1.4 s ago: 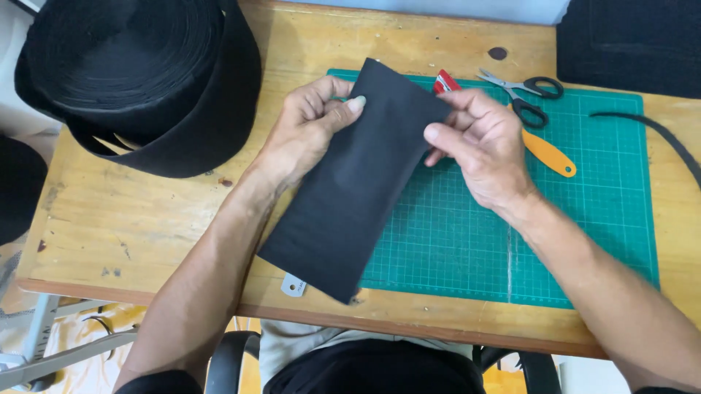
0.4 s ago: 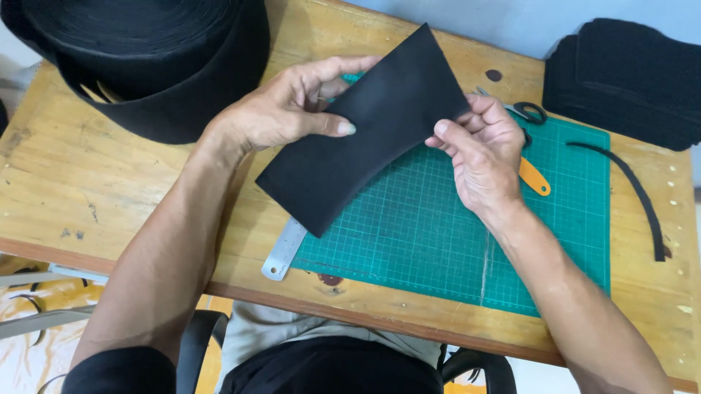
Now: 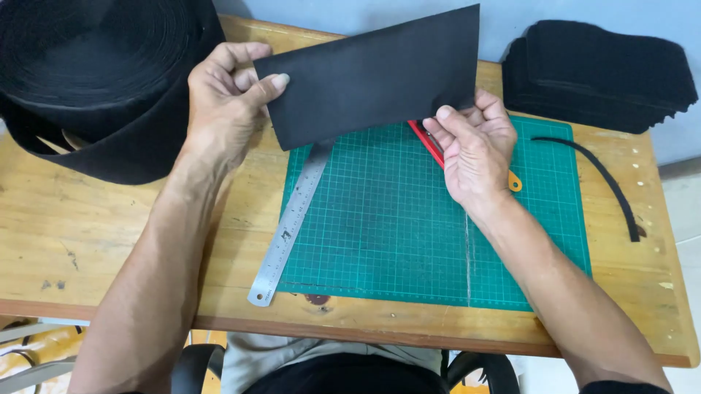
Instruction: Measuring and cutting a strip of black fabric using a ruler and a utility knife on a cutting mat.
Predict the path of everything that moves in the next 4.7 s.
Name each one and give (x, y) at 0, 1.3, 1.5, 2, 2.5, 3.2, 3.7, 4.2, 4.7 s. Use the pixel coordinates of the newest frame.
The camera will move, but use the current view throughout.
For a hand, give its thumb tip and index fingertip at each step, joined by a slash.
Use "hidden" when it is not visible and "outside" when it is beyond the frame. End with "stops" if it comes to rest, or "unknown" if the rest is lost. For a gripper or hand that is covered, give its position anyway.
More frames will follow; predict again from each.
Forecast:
black fabric piece: (372, 79) (376, 77) (375, 73) (392, 116) (377, 185) (364, 201) (361, 211) (373, 218) (384, 225)
steel ruler: (296, 210) (296, 210) (296, 210) (296, 210) (302, 190) (297, 191) (285, 179) (323, 175) (366, 206)
left hand: (283, 79)/(266, 52) (263, 59)/(257, 46) (264, 61)/(256, 47) (242, 56)/(260, 53) (326, 167)/(306, 118) (320, 169)/(299, 119) (305, 160)/(282, 116) (342, 137)/(329, 121) (369, 202)/(373, 145)
right hand: (440, 112)/(461, 91) (439, 114)/(462, 95) (441, 113)/(461, 92) (465, 102)/(479, 83) (418, 137)/(415, 120) (410, 137)/(411, 124) (401, 147)/(402, 114) (394, 147)/(405, 131) (390, 151)/(394, 133)

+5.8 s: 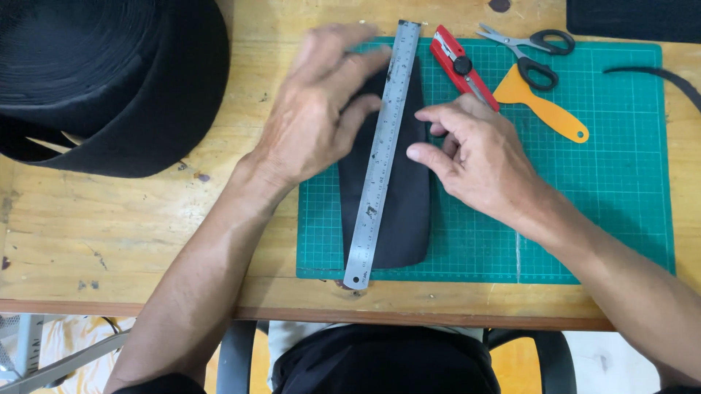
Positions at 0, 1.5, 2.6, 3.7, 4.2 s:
black fabric piece: (394, 170) (375, 162) (375, 164) (384, 182) (387, 181)
steel ruler: (382, 153) (391, 161) (395, 164) (404, 175) (408, 177)
left hand: (377, 100)/(384, 55) (402, 201)/(392, 95) (407, 202)/(399, 98) (407, 238)/(405, 97) (416, 238)/(407, 102)
right hand: (413, 152)/(419, 118) (424, 107)/(427, 68) (412, 57)/(408, 39) (431, 256)/(428, 248) (433, 254)/(429, 248)

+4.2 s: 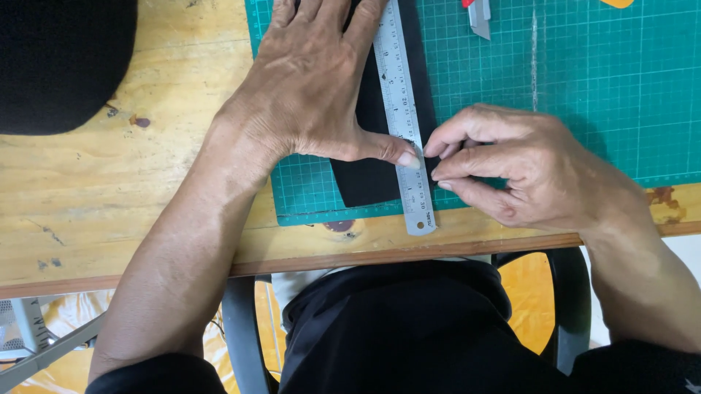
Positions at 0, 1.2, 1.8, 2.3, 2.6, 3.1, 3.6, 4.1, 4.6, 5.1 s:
black fabric piece: (371, 98) (372, 76) (365, 74) (362, 76) (364, 78) (362, 75) (360, 70) (365, 75) (375, 88) (375, 91)
steel ruler: (398, 90) (397, 70) (392, 63) (390, 64) (392, 66) (391, 62) (390, 70) (392, 68) (397, 80) (397, 83)
left hand: (414, 166)/outside (423, 164)/outside (410, 138)/outside (410, 137)/outside (407, 138)/outside (409, 137)/outside (404, 87)/outside (405, 157)/outside (409, 166)/outside (408, 164)/outside
right hand: (436, 182)/(431, 176) (437, 179)/(439, 173) (452, 135)/(436, 113) outside outside outside outside (388, 18)/(387, 11) (446, 186)/(442, 179) (437, 182)/(445, 185)

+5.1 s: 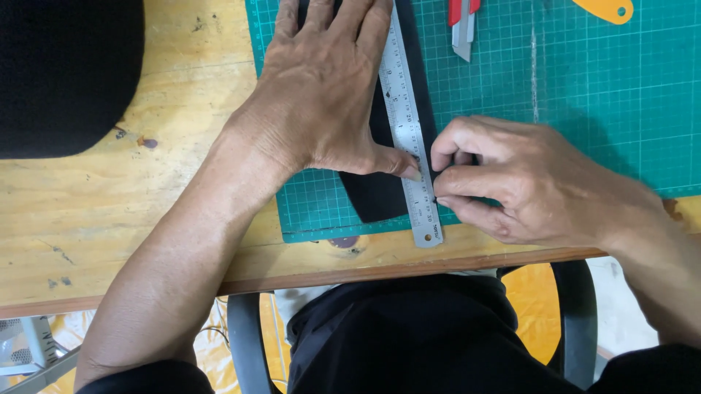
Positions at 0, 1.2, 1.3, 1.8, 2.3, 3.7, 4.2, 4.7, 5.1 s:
steel ruler: (400, 98) (403, 93) (401, 97) (402, 104) (403, 103) (391, 79) (394, 83) stops
red utility knife: (463, 15) (463, 15) (463, 15) (463, 15) (463, 15) (463, 15) (463, 15) outside outside
right hand: (440, 195)/(448, 198) (434, 194)/(444, 195) (442, 194)/(441, 193) (445, 204)/(458, 202) (446, 197)/(445, 190) outside outside outside (441, 18)/outside

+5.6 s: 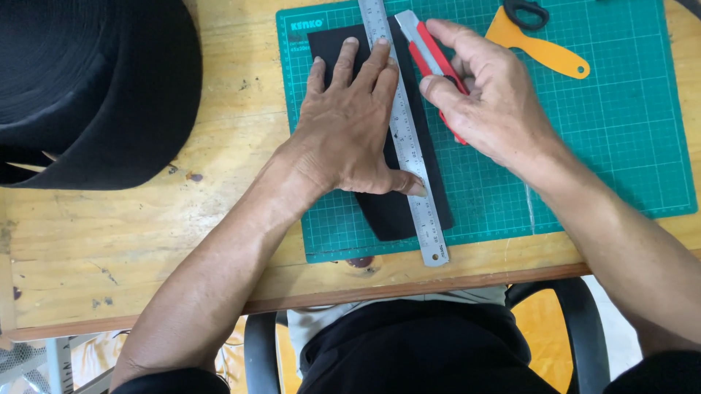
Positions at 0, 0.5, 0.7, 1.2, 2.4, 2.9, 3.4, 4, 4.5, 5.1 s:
red utility knife: (434, 68) (457, 73) (474, 95) (481, 91) (470, 223) (474, 179) (449, 76) (434, 68) stops
left hand: (425, 196)/(397, 58) (421, 200)/(398, 90) (420, 200)/(398, 82) (419, 169)/(397, 97) (414, 192)/(401, 67) (414, 191)/(400, 66) (415, 193)/(397, 74) stops
right hand: (423, 82)/(428, 20) (443, 95)/(440, 32) (458, 110)/(449, 51) (461, 116)/(470, 45) (466, 244)/(460, 218) (453, 216)/(465, 188) (430, 91)/(436, 31) (418, 79)/(421, 26) (418, 81)/(419, 28) (408, 74)/(412, 22)

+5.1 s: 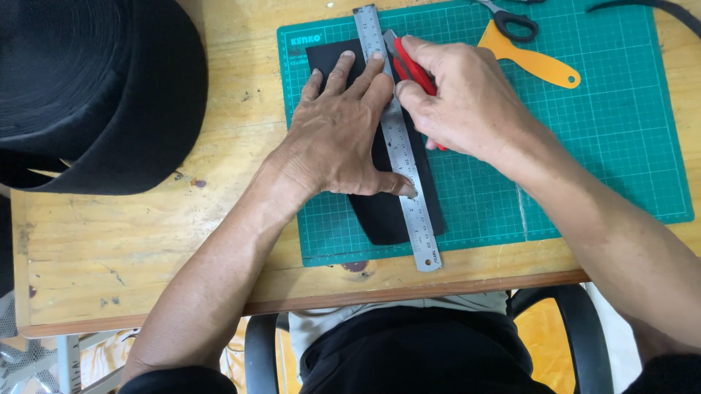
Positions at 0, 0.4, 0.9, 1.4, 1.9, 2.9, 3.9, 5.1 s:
black fabric piece: (379, 144) (379, 146) (378, 146) (379, 147) (379, 149) (378, 200) (380, 203) (376, 156)
steel ruler: (395, 136) (395, 136) (394, 136) (395, 136) (395, 137) (401, 147) (403, 153) (395, 138)
red utility knife: (415, 79) (408, 80) (414, 89) (420, 116) (431, 153) (451, 237) (468, 304) (410, 81)
left hand: (409, 197)/(393, 83) (410, 196)/(390, 79) (411, 198)/(391, 75) (409, 197)/(392, 84) (410, 200)/(389, 85) (414, 198)/(395, 83) (412, 198)/(395, 69) (411, 196)/(390, 89)
right hand: (399, 84)/(402, 35) (394, 87)/(392, 42) (400, 101)/(398, 50) (403, 126)/(403, 74) (416, 165)/(419, 114) (436, 261)/(436, 198) (459, 332)/(451, 253) (411, 87)/(403, 38)

